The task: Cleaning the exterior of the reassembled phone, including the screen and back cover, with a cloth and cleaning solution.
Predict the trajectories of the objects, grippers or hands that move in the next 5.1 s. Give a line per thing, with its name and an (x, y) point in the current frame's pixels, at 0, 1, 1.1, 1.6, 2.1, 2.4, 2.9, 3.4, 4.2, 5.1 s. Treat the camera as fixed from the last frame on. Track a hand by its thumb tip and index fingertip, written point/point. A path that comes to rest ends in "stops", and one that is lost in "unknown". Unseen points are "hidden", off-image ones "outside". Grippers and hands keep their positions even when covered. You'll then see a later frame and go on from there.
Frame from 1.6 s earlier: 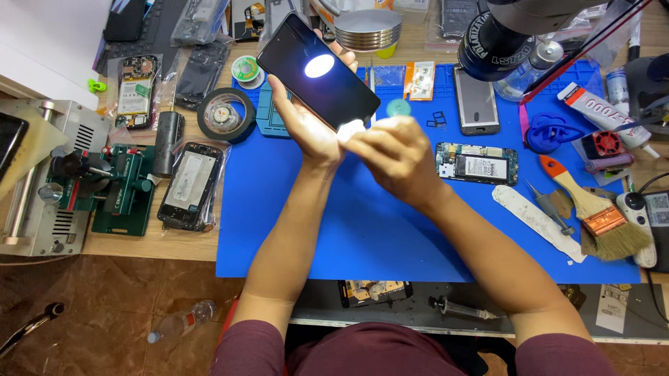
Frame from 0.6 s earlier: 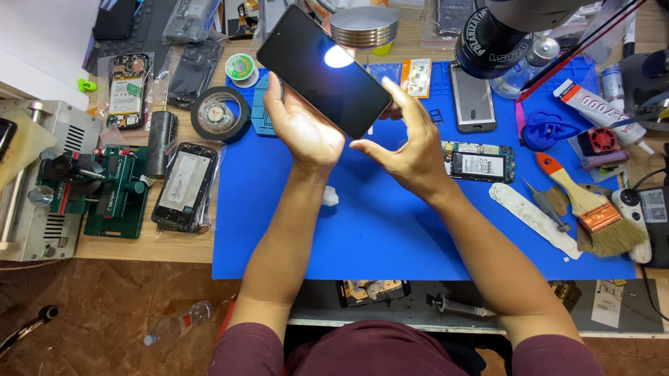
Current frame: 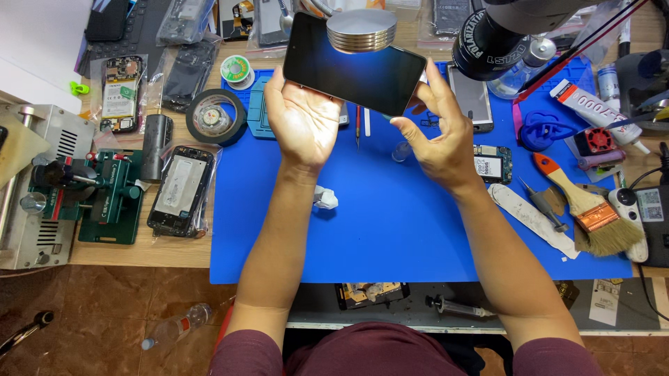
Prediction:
black Samsung smartphone: (353, 67) (332, 87) (335, 88) (336, 89) (334, 90) (332, 91) (319, 85) (315, 81) (302, 97) (357, 220)
left hand: (280, 72)/(310, 39) (264, 95)/(289, 71) (265, 98)/(288, 79) (270, 99)/(292, 81) (271, 100)/(291, 83) (268, 95)/(290, 76) (259, 107)/(272, 75) (254, 108)/(267, 75) (286, 77)/(315, 61) (341, 216)/(375, 159)
right hand: (394, 125)/(431, 67) (390, 124)/(403, 84) (394, 125)/(405, 83) (395, 124)/(404, 84) (390, 125)/(400, 86) (389, 125)/(399, 87) (380, 116)/(390, 80) (380, 103)/(388, 70) (369, 155)/(366, 114) outside

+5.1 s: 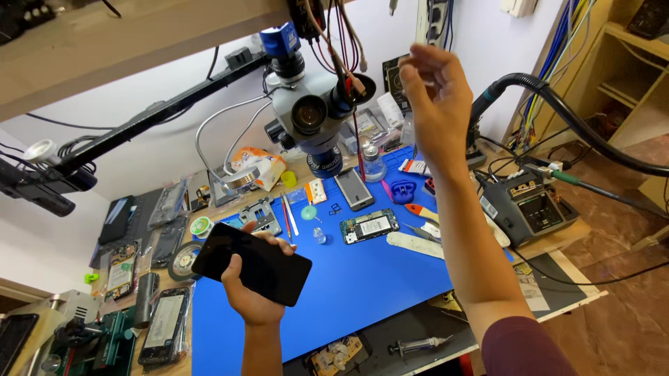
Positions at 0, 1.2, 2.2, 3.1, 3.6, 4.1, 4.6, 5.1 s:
black Samsung smartphone: (253, 264) (252, 270) (255, 281) (252, 297) (248, 294) (237, 283) (241, 274) (248, 269)
pale green charging cable: hidden hidden hidden (299, 291) (275, 287) (281, 278) (287, 272) (293, 265)
left hand: (238, 261)/(256, 230) (242, 265)/(262, 232) (244, 273)/(265, 240) (222, 298)/(244, 274) (223, 292)/(241, 273) (215, 284)/(224, 260) (225, 275)/(231, 256) (231, 267)/(238, 250)
right hand: (408, 74)/(413, 55) outside outside (308, 303)/(297, 295) (280, 291)/(278, 287) (286, 283)/(283, 278) (291, 282)/(290, 273) (296, 275)/(295, 266)

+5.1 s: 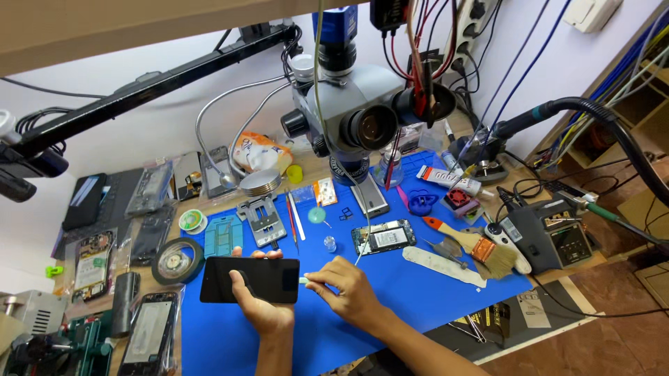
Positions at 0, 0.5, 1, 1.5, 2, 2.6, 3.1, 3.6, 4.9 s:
black Samsung smartphone: (251, 280) (264, 281) (275, 281) (290, 248) (278, 225) (261, 215) (263, 218) (271, 221) (279, 247)
pale green charging cable: (304, 280) (317, 282) (329, 283) (343, 251) (327, 234) (310, 212) (321, 214) (325, 213) (334, 242)
left hand: (233, 278)/(239, 257) (246, 278)/(252, 255) (258, 278)/(263, 251) (230, 256)/(262, 231) (227, 227)/(256, 207) (208, 228)/(237, 201) (209, 225)/(234, 207) (220, 229)/(252, 212) (230, 253)/(259, 232)
right hand: (308, 291)/(307, 281) (323, 293)/(321, 283) (335, 290)/(333, 286) (343, 259)/(345, 254) (328, 242)/(327, 235) (309, 218)/(307, 211) (318, 218)/(315, 211) (324, 217)/(320, 208) (332, 249)/(334, 241)

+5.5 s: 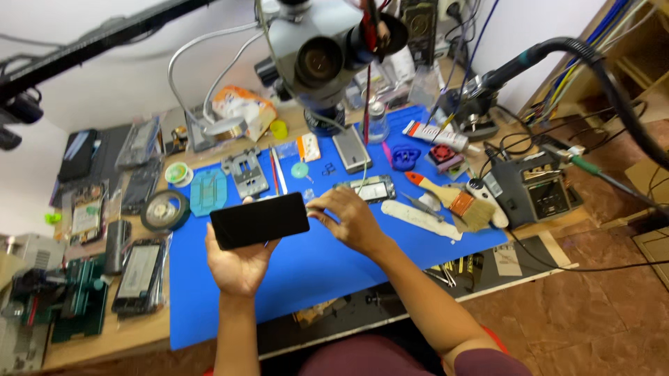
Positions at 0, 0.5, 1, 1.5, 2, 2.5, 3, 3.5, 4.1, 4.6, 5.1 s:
black Samsung smartphone: (259, 220) (243, 226) (255, 217) (241, 197) (236, 186) (238, 188) (238, 189) (209, 191) (227, 200) (236, 203) (236, 201)
crumpled white cloth: (256, 250) (256, 250) (256, 250) (256, 250) (256, 250) (256, 250) (256, 250) (256, 250) (294, 247) (300, 242) (300, 242)
pale green charging cable: (314, 211) (345, 189) (363, 208) stops
left hand: (208, 225)/(240, 206) (192, 234)/(227, 213) (207, 205)/(249, 195) (209, 193)/(254, 175) (201, 180)/(245, 166) (204, 182)/(250, 167) (206, 182)/(243, 165) (173, 189)/(223, 170) (193, 189)/(241, 176) (201, 195)/(247, 181) (242, 206)/(244, 186)
right hand: (310, 218)/(310, 211) (333, 197)/(333, 191) (301, 203)/(269, 228) (256, 243)/(265, 202) (275, 233)/(282, 202) (272, 236)/(277, 206) (273, 243)/(273, 211) (258, 254)/(257, 233) (283, 247)/(284, 229) (267, 247)/(267, 221) (273, 240)/(265, 229)

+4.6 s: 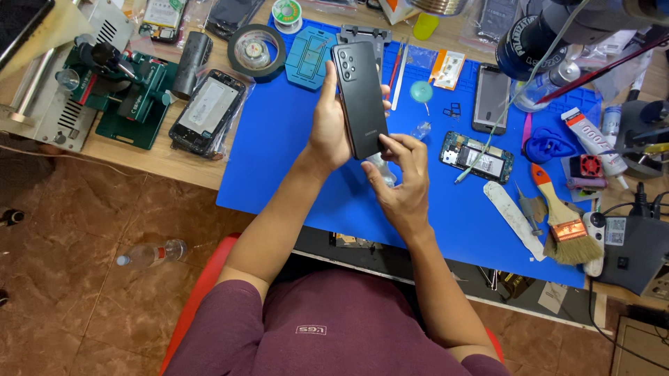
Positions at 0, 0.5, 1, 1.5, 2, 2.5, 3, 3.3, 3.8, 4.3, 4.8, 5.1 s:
black Samsung smartphone: (361, 100) (364, 98) (363, 99) (362, 96) (361, 96) (358, 93) (359, 94) (340, 82) (341, 85) (343, 88) (338, 96) (320, 97)
flat white pry tool: (513, 219) (513, 219) (513, 219) (513, 219) (513, 219) (513, 219) (513, 219) (513, 219) (504, 204) (571, 209) (441, 191) (408, 187)
left hand: (328, 67)/(383, 80) (371, 110)/(370, 83) (367, 111)/(368, 84) (371, 106)/(366, 79) (369, 106)/(363, 78) (369, 106)/(361, 78) (369, 107)/(359, 79) (340, 90)/(340, 66) (333, 91)/(338, 68) (337, 97)/(340, 72) (337, 117)/(322, 77) (321, 117)/(303, 77)
right hand: (367, 168)/(383, 141) (382, 166)/(380, 150) (382, 164)/(378, 150) (386, 156)/(384, 136) (388, 155)/(383, 137) (385, 151)/(385, 139) (389, 148)/(386, 139) (423, 157)/(421, 149) (496, 204)/(514, 195) (567, 185)/(571, 188) (424, 185)/(434, 169) (401, 190)/(405, 182)

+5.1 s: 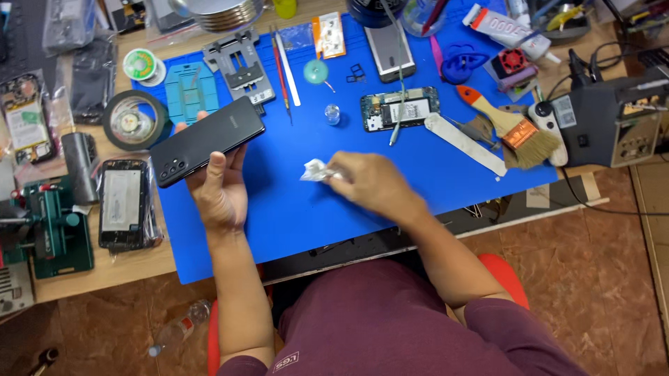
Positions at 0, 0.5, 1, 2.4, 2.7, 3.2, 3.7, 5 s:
black Samsung smartphone: (207, 141) (249, 144) (256, 181) (252, 175) (264, 173) (273, 162) (277, 152) (281, 146)
crumpled white cloth: (318, 171) (460, 108) stops
flat white pry tool: (345, 174) (374, 173) (308, 155) (315, 125) (313, 132) (321, 126) (326, 123) (318, 106)
left hand: (220, 159)/(179, 132) (270, 166)/(213, 140) (210, 199)/(251, 159) (211, 163)/(264, 150) (226, 157)/(280, 146) (238, 147)/(288, 140) (244, 128)/(292, 132) (282, 121)/(296, 135)
right hand: (335, 184)/(337, 174) (347, 157)/(345, 131) (267, 144)/(273, 147) (281, 99)/(278, 102) (284, 115)/(284, 122) (297, 114)/(294, 116) (299, 103)/(300, 109) (307, 92)/(310, 108)

